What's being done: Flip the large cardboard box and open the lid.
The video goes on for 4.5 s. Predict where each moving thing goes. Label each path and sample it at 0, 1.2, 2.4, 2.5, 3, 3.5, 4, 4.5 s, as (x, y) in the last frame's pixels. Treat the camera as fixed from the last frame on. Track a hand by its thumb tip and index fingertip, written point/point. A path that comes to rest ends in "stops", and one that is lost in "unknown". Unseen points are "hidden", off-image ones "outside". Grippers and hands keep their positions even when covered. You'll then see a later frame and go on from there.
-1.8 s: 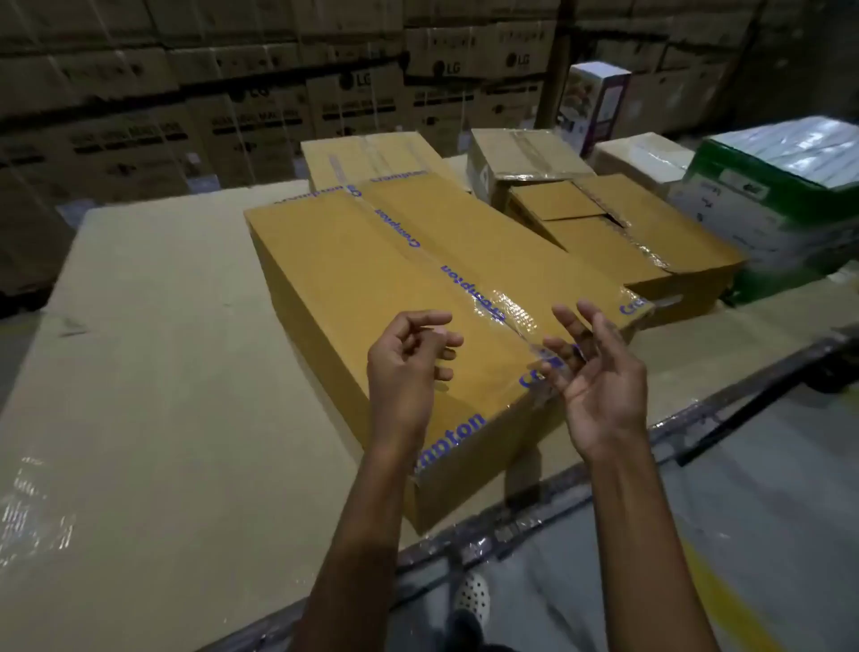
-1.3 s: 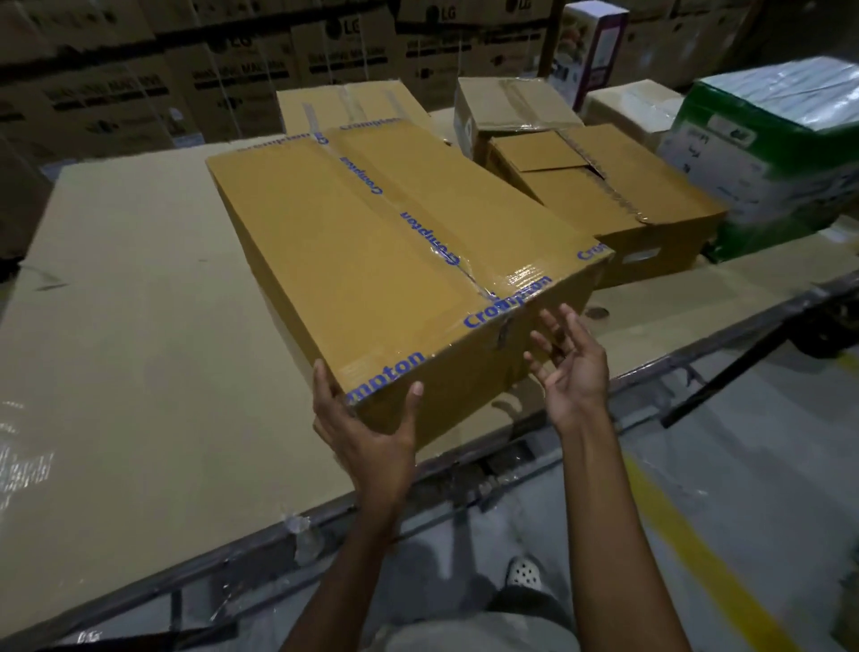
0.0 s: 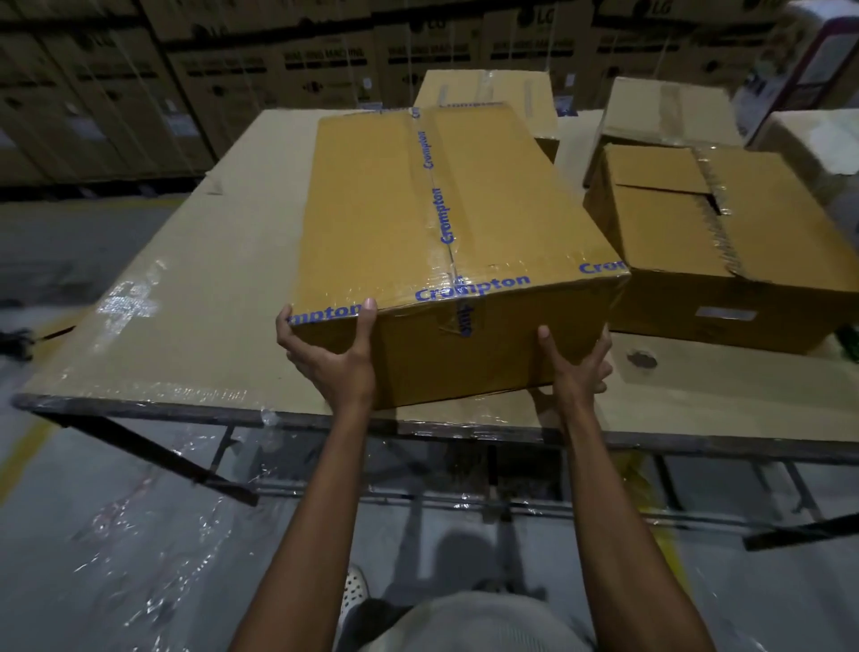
large yellow-brown Crompton cardboard box: (450, 255) (353, 228) (153, 204) (153, 202) (170, 206) (150, 201) (125, 190) (19, 197)
left hand: (372, 306)/(298, 306) (343, 404)/(326, 382) (295, 229)/(220, 158) (290, 224)/(217, 157) (274, 233)/(215, 153) (267, 230)/(203, 155) (231, 218)/(128, 148) outside
right hand: (536, 329)/(598, 321) (426, 252)/(516, 217) (326, 284)/(351, 243) (339, 300)/(366, 263) (398, 358)/(443, 350) (322, 356)/(328, 309) (273, 344)/(305, 289) (123, 294)/(181, 234)

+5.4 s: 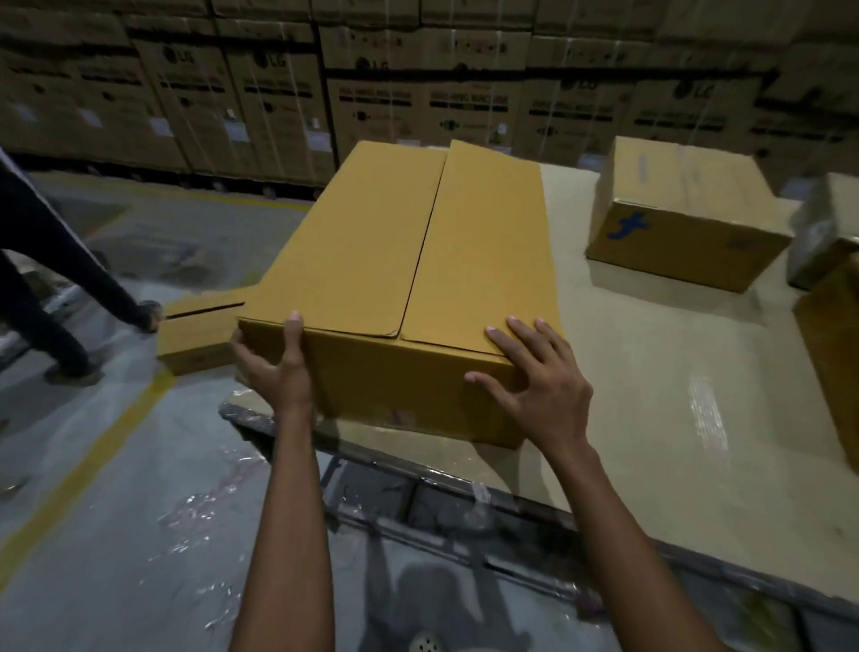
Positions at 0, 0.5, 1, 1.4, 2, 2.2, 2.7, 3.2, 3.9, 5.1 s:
large yellow-brown Crompton cardboard box: (409, 289) (500, 275) (509, 267) (500, 255) (467, 267) (469, 267) (479, 261) (492, 268) stops
left hand: (297, 316)/(252, 324) (400, 291)/(364, 298) (480, 298)/(461, 283) (407, 210)/(389, 206) (291, 282)/(290, 306) (308, 263)/(300, 294) (467, 251)/(452, 269) (467, 268)/(451, 276) (490, 257)/(474, 239) (440, 181)/(413, 128)
right hand: (473, 371)/(494, 327) (571, 348)/(595, 320) (536, 317)/(561, 298) (527, 299)/(554, 293) (521, 317)/(551, 309) (522, 318)/(552, 311) (621, 268)/(642, 255) (677, 357)/(704, 351) (545, 319)/(576, 303) (629, 291)/(706, 274)

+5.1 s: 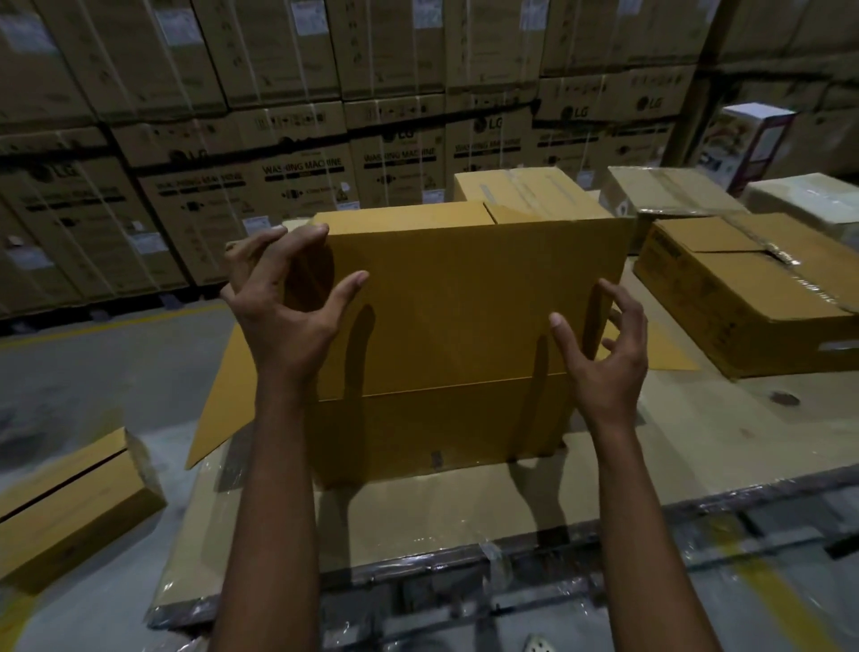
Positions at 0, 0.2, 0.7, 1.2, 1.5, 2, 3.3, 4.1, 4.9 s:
large yellow-brown Crompton cardboard box: (436, 336) (427, 345) (397, 380) (434, 389) (435, 384) (416, 363) (418, 339) (425, 357) (418, 369)
left hand: (360, 274)/(312, 230) (367, 292)/(319, 243) (293, 415)/(276, 407) (346, 529)/(341, 506) (426, 535)/(397, 493) (403, 359)/(393, 331) (376, 233)/(368, 180) (368, 246)/(352, 203) (461, 394)/(439, 365)
right hand: (557, 315)/(606, 282) (560, 317)/(613, 284) (707, 389)/(690, 368) (623, 514)/(652, 501) (556, 529)/(570, 509) (513, 359)/(515, 349) (435, 267)/(432, 212) (456, 267)/(453, 228) (496, 389)/(530, 331)

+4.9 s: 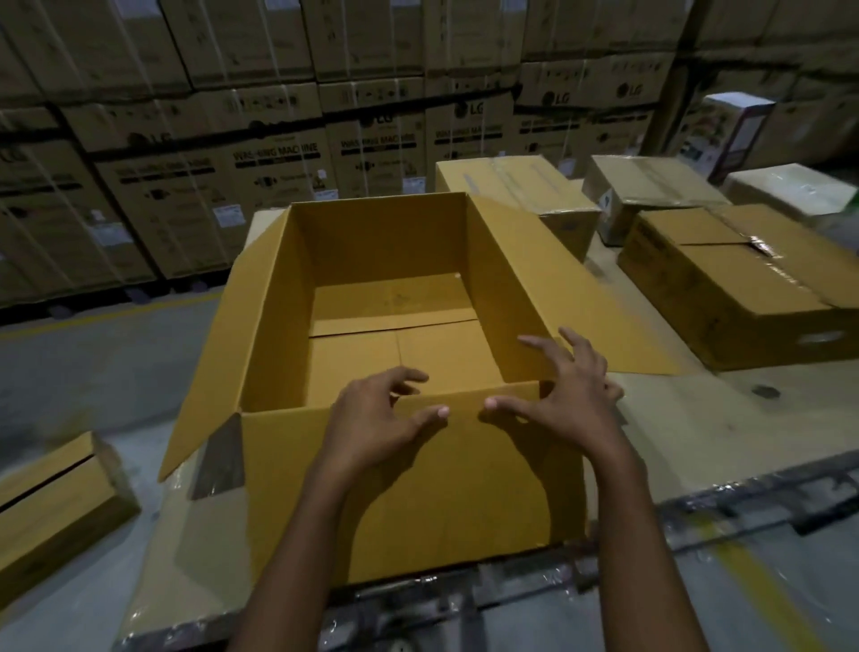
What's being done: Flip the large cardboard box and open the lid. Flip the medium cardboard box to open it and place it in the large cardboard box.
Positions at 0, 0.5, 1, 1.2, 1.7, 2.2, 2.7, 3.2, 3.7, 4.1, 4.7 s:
large yellow-brown Crompton cardboard box: (403, 370) (353, 389) (307, 372) (302, 348) (297, 341) stops
medium Flipkart cardboard box: (523, 195) (523, 195) (523, 195) (523, 195) (523, 195) (523, 195) (533, 196) (558, 223) (616, 298) (686, 373) (721, 416)
left hand: (450, 408)/(426, 375) (377, 479)/(369, 461) (325, 450)/(315, 435) (320, 405)/(309, 393) (449, 292)/(448, 285) (565, 238)/(547, 232) (511, 220)/(463, 221) (529, 281)/(484, 258) (579, 380)/(522, 341) (631, 494)/(574, 436) (671, 602)/(635, 570)
right hand: (487, 400)/(521, 336) (455, 468)/(483, 424) (402, 443)/(440, 414) (390, 399)/(433, 376) (484, 318)/(488, 317) (600, 274)/(596, 275) (578, 213)/(587, 202) (616, 260)/(627, 237) (692, 342)/(711, 327) (803, 440)/(814, 420) (776, 507)/(797, 459)

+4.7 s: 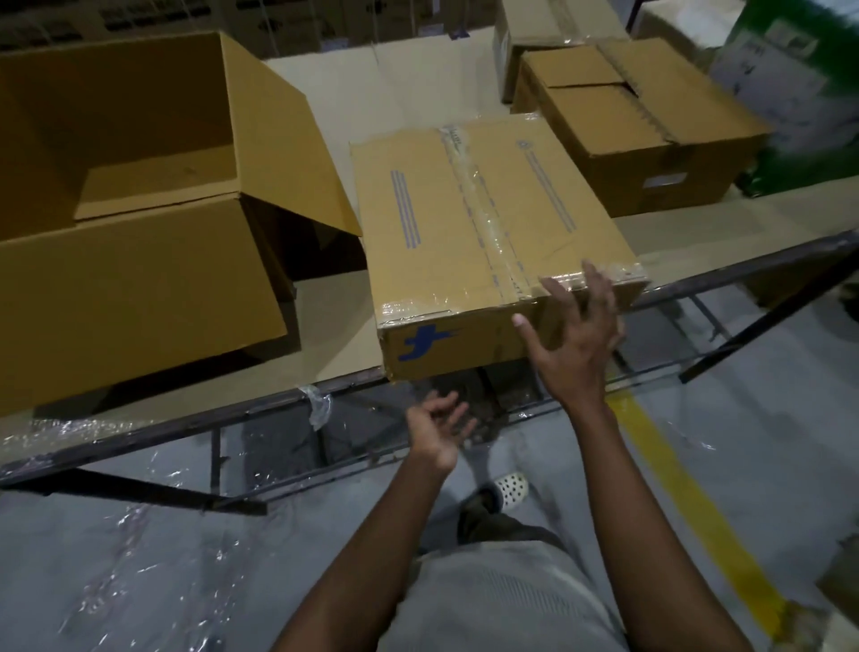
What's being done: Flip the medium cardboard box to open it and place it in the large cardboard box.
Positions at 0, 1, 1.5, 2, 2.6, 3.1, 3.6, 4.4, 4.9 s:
medium Flipkart cardboard box: (486, 242) (525, 243) (522, 152) (527, 171) (514, 171) (531, 167) (479, 237) (479, 226) (446, 237)
left hand: (450, 406)/(438, 390) (534, 368)/(530, 346) (532, 241)/(476, 208) (509, 335)/(464, 268) (451, 325)/(468, 330) (472, 309)/(470, 326) (438, 304)/(372, 321) (453, 258)/(435, 270) (239, 311)/(260, 342)
right hand: (519, 317)/(547, 275) (546, 228)/(559, 193) (597, 192)/(640, 159) (522, 291)/(614, 244) (465, 228)/(514, 144) (553, 178)/(643, 103) (575, 273)/(631, 279) (518, 294)/(537, 277) (496, 291)/(519, 283)

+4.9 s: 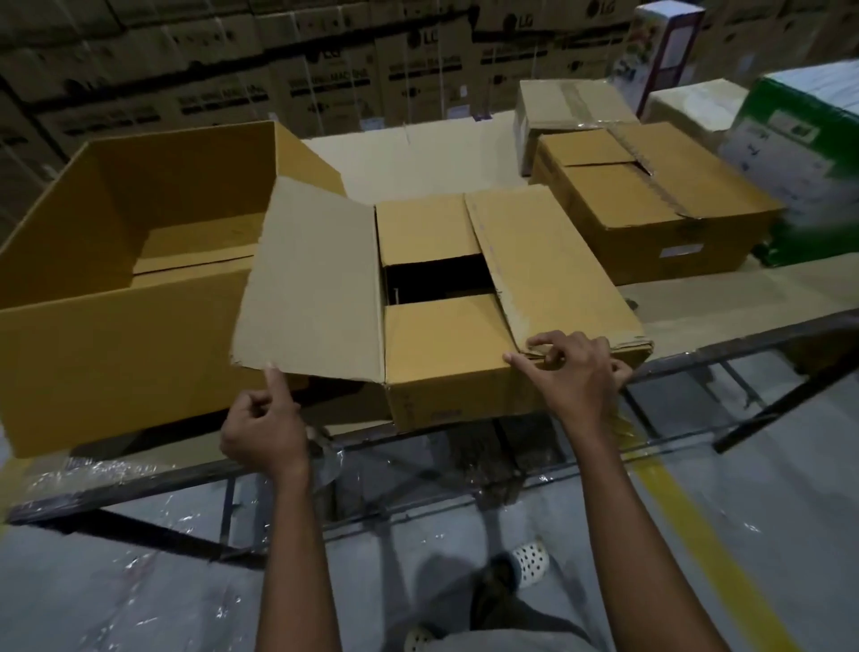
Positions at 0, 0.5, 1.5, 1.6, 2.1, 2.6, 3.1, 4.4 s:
medium Flipkart cardboard box: (463, 302) (461, 296) (505, 302) (503, 302) (488, 301) (486, 322) (497, 308) (491, 259)
left hand: (267, 367)/(284, 396) (436, 339)/(430, 365) (432, 249)/(437, 244) (426, 231)/(430, 215) (436, 342)/(428, 320) (484, 421)/(471, 397) (502, 294)/(498, 282) (470, 164)/(464, 135)
right hand: (510, 355)/(533, 348) (546, 325)/(554, 316) (613, 301)/(642, 267) (619, 287)/(664, 241) (577, 325)/(589, 320) (536, 438)/(540, 393) (547, 321)/(546, 303) (505, 167)/(514, 126)

